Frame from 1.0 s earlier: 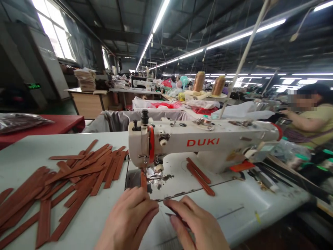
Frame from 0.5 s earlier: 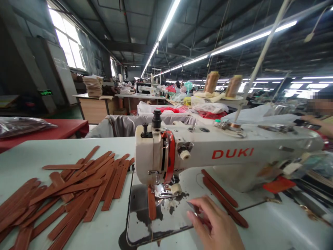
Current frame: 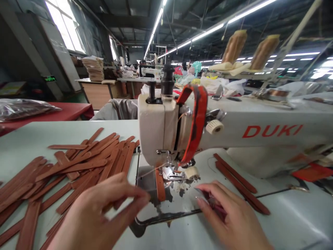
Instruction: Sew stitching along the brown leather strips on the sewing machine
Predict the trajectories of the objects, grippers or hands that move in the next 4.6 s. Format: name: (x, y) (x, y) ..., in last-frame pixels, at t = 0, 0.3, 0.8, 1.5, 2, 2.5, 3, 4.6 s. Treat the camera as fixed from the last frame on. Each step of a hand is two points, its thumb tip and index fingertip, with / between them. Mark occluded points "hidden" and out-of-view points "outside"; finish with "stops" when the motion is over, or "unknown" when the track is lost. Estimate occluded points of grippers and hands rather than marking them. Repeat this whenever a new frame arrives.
thread snips with pink handle: (211, 201) (213, 206) (212, 206) (213, 186) (185, 178) (186, 175) (187, 174) (183, 178)
thin tan sewing thread: (148, 173) (154, 168) (157, 168) (161, 169) hidden hidden hidden hidden
left hand: (143, 194)/(143, 204) (151, 166)/(157, 171) (152, 168)/(155, 173) (155, 166)/(157, 171) (155, 177)/(159, 183) (165, 206)/(172, 217) (151, 178)/(154, 184) (152, 177)/(157, 185)
right hand: (200, 201)/(198, 195) (204, 203)/(200, 196) (202, 202)/(199, 197) (189, 187)/(189, 187) (167, 176)/(172, 184) unknown

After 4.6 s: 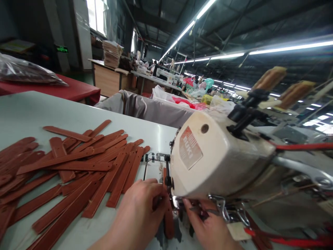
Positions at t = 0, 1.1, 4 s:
left hand: (161, 198)/(168, 211) (167, 194)/(174, 211) (162, 224)/(156, 246)
right hand: (192, 199)/(184, 203) (182, 203)/(178, 195) outside/(275, 239)

